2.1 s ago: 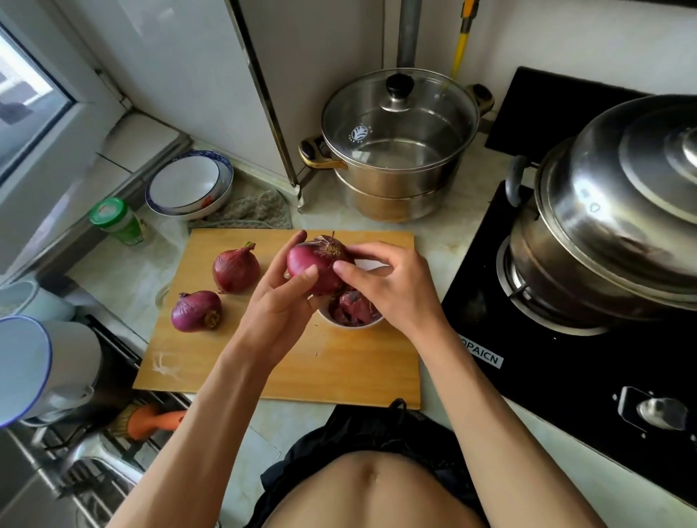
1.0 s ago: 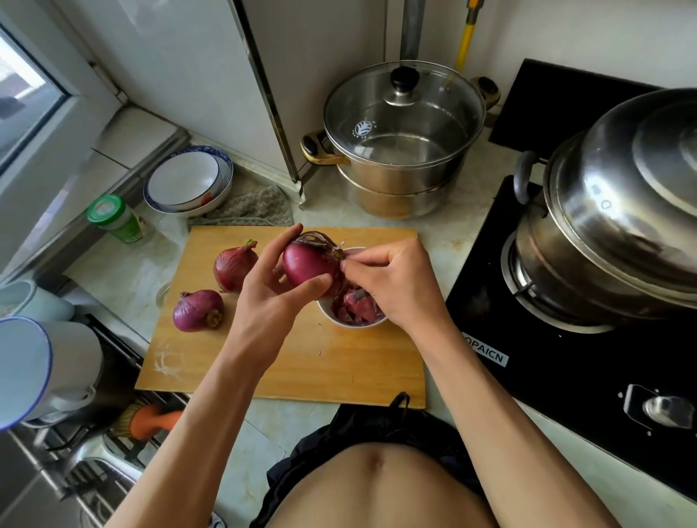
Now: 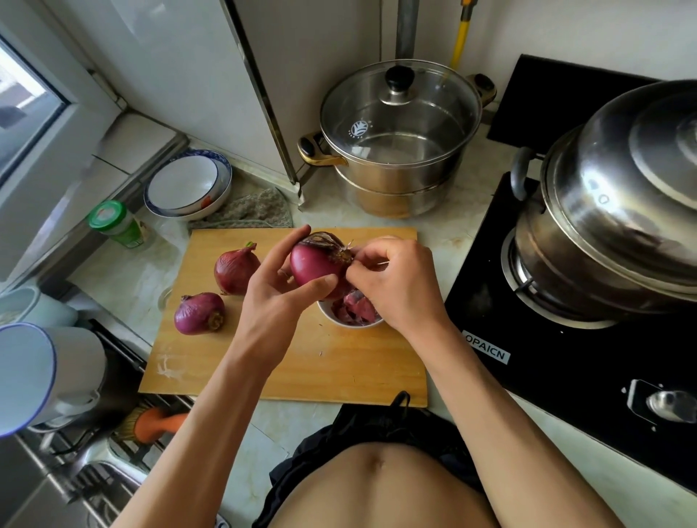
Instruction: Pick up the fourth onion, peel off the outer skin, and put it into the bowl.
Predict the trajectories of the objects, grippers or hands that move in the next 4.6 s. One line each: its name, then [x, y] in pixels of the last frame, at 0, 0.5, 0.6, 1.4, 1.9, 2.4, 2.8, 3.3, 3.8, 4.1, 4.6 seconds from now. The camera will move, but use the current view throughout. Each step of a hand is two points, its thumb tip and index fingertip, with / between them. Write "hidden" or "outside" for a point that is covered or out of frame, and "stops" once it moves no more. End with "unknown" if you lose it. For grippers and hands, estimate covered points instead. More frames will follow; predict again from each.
red onion: [320, 265] [313, 259] [315, 259] [322, 272] [315, 273] [324, 272] [332, 275] [334, 274] [339, 279] stops
left hand: [337, 287]/[313, 229] [317, 275]/[305, 232] [321, 276]/[308, 232] [332, 287]/[319, 241] [311, 274]/[308, 251] [307, 248]/[327, 264] [319, 241]/[343, 268] [328, 239]/[352, 271] [335, 243]/[359, 279] [338, 242]/[362, 281] [334, 238]/[356, 273]
right hand: [352, 267]/[351, 271] [341, 259]/[346, 250] [344, 257]/[348, 248] [355, 268]/[364, 274] [364, 267]/[370, 274] [365, 264]/[362, 267] [336, 277]/[330, 239] [332, 275]/[339, 250] [331, 280]/[340, 248] [332, 280]/[344, 252] [336, 277]/[347, 248]

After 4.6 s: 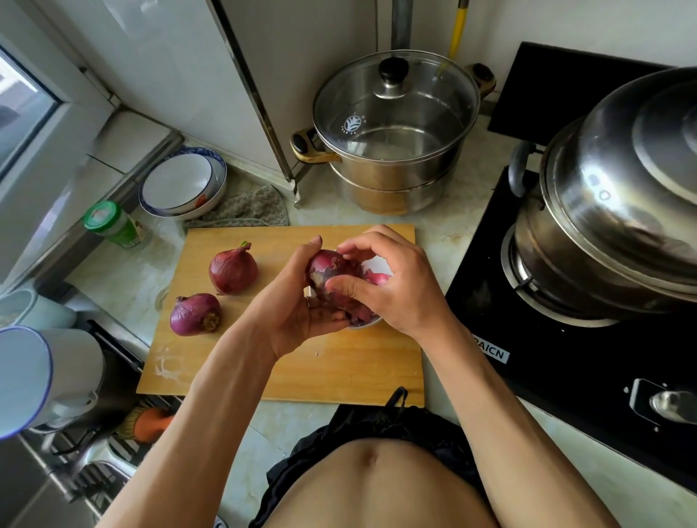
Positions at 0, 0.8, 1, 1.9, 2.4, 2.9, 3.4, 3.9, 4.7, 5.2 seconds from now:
red onion: [332, 275] [335, 275] [327, 272] [312, 281] [323, 280] [328, 282] [329, 280] [322, 265] [321, 264] [333, 262]
left hand: [326, 239]/[350, 273] [325, 238]/[355, 278] [310, 238]/[345, 274] [293, 251]/[321, 269] [314, 249]/[342, 277] [320, 249]/[343, 276] [318, 244]/[343, 272] [308, 250]/[323, 256] [305, 254]/[330, 251] [316, 259]/[329, 246]
right hand: [326, 280]/[339, 249] [354, 254]/[350, 244] [359, 259]/[360, 249] [359, 269]/[356, 263] [327, 290]/[333, 258] [329, 287]/[342, 269] [331, 278]/[347, 265] [338, 283]/[350, 251] [337, 263]/[341, 232] [339, 264]/[345, 222]

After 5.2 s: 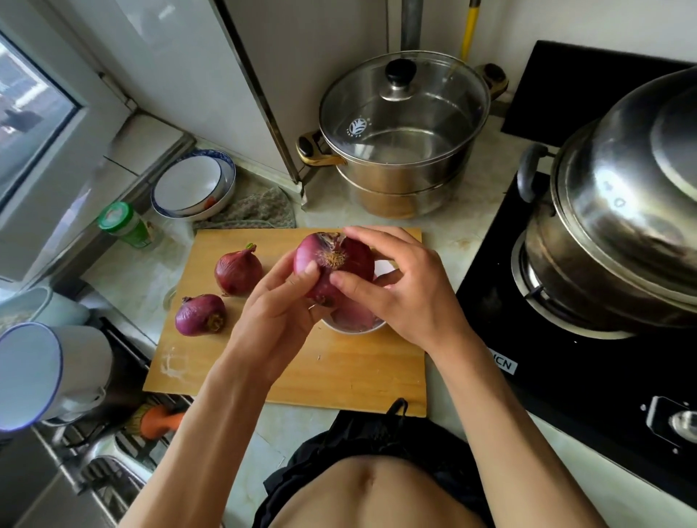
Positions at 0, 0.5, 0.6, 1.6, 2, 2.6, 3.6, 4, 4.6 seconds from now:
red onion: [332, 268] [334, 275] [333, 275] [336, 282] [312, 282] [294, 273] [321, 282] [323, 281] [321, 296]
left hand: [315, 264]/[330, 251] [313, 267]/[336, 256] [315, 266]/[336, 256] [350, 284]/[329, 255] [308, 277]/[312, 266] [275, 272]/[291, 259] [309, 274]/[325, 270] [311, 269]/[328, 273] [316, 285]/[325, 286]
right hand: [337, 270]/[346, 227] [335, 275]/[349, 252] [339, 271]/[352, 251] [372, 282]/[376, 301] [350, 277]/[350, 279] [371, 274]/[368, 279] [375, 279]/[362, 270] [337, 291]/[344, 250] [339, 310]/[341, 278]

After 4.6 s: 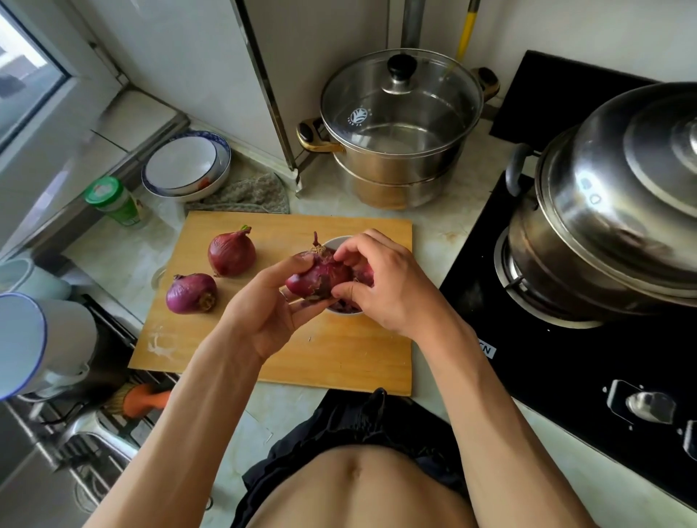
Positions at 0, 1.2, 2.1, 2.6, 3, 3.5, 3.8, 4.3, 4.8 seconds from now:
red onion: [318, 274] [309, 267] [313, 263] [318, 270] [311, 271] [313, 275] [312, 273] [300, 271] [302, 275]
left hand: [315, 264]/[322, 265] [303, 254]/[316, 261] [302, 244]/[317, 260] [318, 258]/[316, 263] [313, 258]/[303, 261] [313, 257]/[320, 266] [308, 253]/[319, 265] [281, 262]/[310, 272] [287, 273]/[306, 263]
right hand: [335, 288]/[339, 257] [336, 274]/[342, 262] [364, 275]/[366, 267] [330, 270]/[343, 249] [330, 272]/[341, 249] [326, 281]/[336, 263] [329, 283]/[341, 274] [342, 282]/[352, 278] [356, 261]/[353, 259]

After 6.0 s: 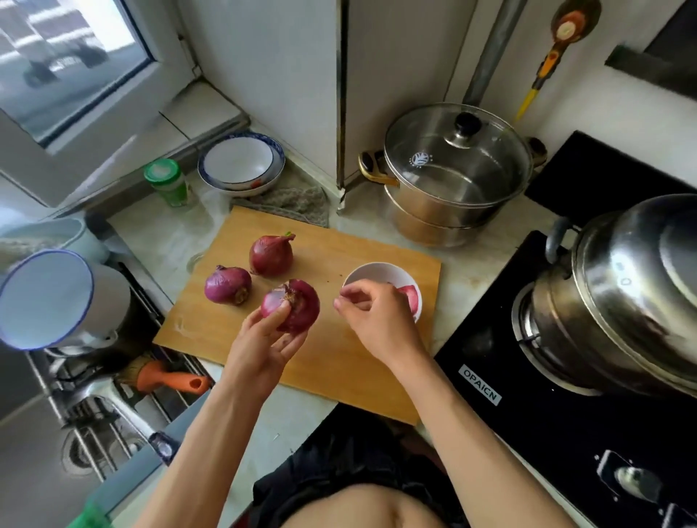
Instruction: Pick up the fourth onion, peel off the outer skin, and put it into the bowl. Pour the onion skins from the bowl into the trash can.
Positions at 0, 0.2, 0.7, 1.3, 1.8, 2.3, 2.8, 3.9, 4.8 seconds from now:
red onion: [291, 306] [283, 300] stops
small white bowl: [382, 293] [382, 293] [382, 293] [378, 303] [384, 417] outside [359, 520] [342, 449] [345, 447]
pile of onion skins: [406, 299] [406, 299] [406, 299] [379, 313] [391, 438] outside [359, 508] [351, 438] [349, 436]
left hand: [288, 303]/[281, 298] [283, 304]/[274, 296] [283, 317]/[280, 318] [354, 323]/[363, 312] [358, 427]/[361, 408] outside [336, 518]/[341, 506] [350, 451]/[338, 428] [342, 444]/[335, 428]
right hand: [338, 298]/[340, 292] [327, 301]/[327, 300] [335, 322]/[331, 322] [413, 341]/[410, 343] [428, 429]/[411, 419] outside [385, 524]/[382, 525] [364, 469]/[360, 472] [357, 453]/[350, 436]

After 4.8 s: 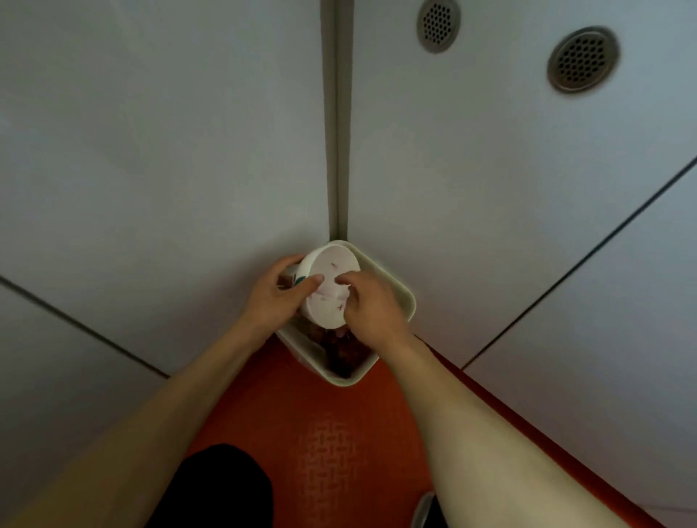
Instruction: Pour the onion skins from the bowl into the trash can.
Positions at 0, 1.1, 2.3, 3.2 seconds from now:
small white bowl: [327, 285] [310, 274] [319, 241] hidden
left hand: [320, 272]/[308, 252] [323, 280]/[305, 238] [280, 281]/[272, 242] unknown
right hand: [351, 290]/[337, 267] [351, 310]/[352, 308] [382, 247]/[361, 220] unknown

